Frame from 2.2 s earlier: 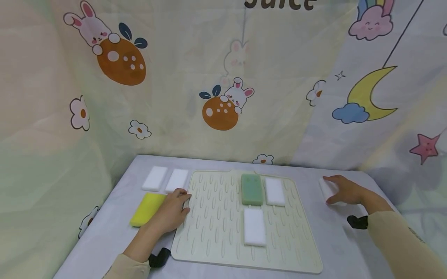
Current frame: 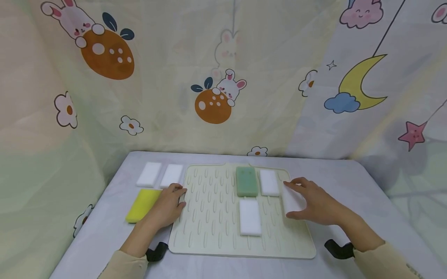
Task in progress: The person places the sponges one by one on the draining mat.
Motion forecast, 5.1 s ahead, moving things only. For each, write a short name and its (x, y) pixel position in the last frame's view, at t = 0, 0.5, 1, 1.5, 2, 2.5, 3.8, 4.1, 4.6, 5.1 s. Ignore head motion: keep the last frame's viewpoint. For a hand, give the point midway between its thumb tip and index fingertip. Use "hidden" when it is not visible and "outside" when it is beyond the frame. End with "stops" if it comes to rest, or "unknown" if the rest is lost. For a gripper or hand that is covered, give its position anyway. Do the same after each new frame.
white sponge: (294, 200) (285, 209) (278, 215) stops
right hand: (288, 200) (279, 209) (271, 216) (269, 216) (268, 217) (269, 217) (276, 186) (279, 185) (287, 183) (294, 189)

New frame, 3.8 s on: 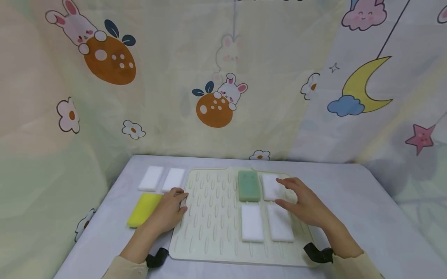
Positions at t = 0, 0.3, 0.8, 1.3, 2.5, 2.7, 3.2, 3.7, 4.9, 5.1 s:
left hand: (188, 201) (188, 202) (188, 202) (188, 201) (187, 200) (188, 200) (185, 196) (178, 185) stops
right hand: (279, 191) (282, 190) (290, 188) (297, 194) (294, 203) stops

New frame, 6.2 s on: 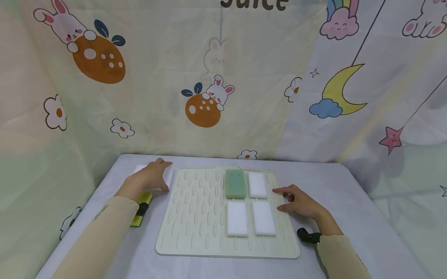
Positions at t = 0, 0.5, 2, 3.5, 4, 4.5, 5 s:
white sponge: (164, 176) (171, 177) (207, 181) stops
left hand: (170, 178) (178, 178) (213, 181) (217, 183) (212, 184) (202, 189) (185, 191)

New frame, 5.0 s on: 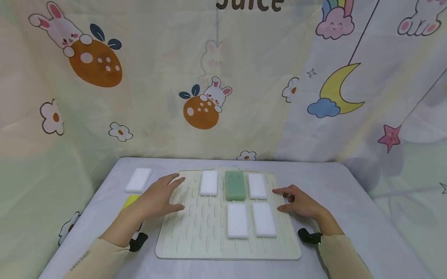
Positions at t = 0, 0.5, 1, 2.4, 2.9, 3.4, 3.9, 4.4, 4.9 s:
yellow sponge: (131, 210) (131, 210) (131, 210) (135, 212) (136, 211) (145, 207) (159, 206) (174, 205) (187, 207)
left hand: (184, 194) (159, 203) (147, 214) (148, 216) (148, 215) (158, 210) (171, 208) (185, 207) (198, 210)

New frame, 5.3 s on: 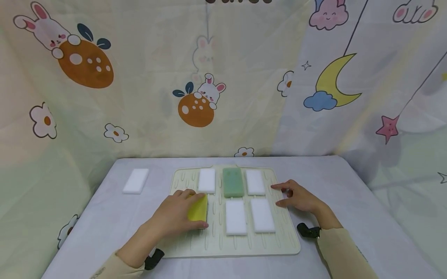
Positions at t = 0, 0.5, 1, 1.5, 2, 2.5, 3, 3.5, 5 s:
left hand: (207, 212) (215, 214) (215, 215) (216, 214) (213, 211) (190, 198) (163, 189) (142, 185) (146, 184)

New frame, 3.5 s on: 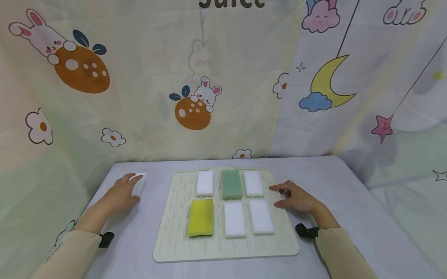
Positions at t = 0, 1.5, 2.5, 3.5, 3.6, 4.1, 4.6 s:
white sponge: (135, 184) (135, 184) (136, 184) (136, 184) (136, 184) (145, 185) (156, 183)
left hand: (140, 188) (144, 187) (144, 187) (145, 187) (146, 186) (154, 185) (165, 184)

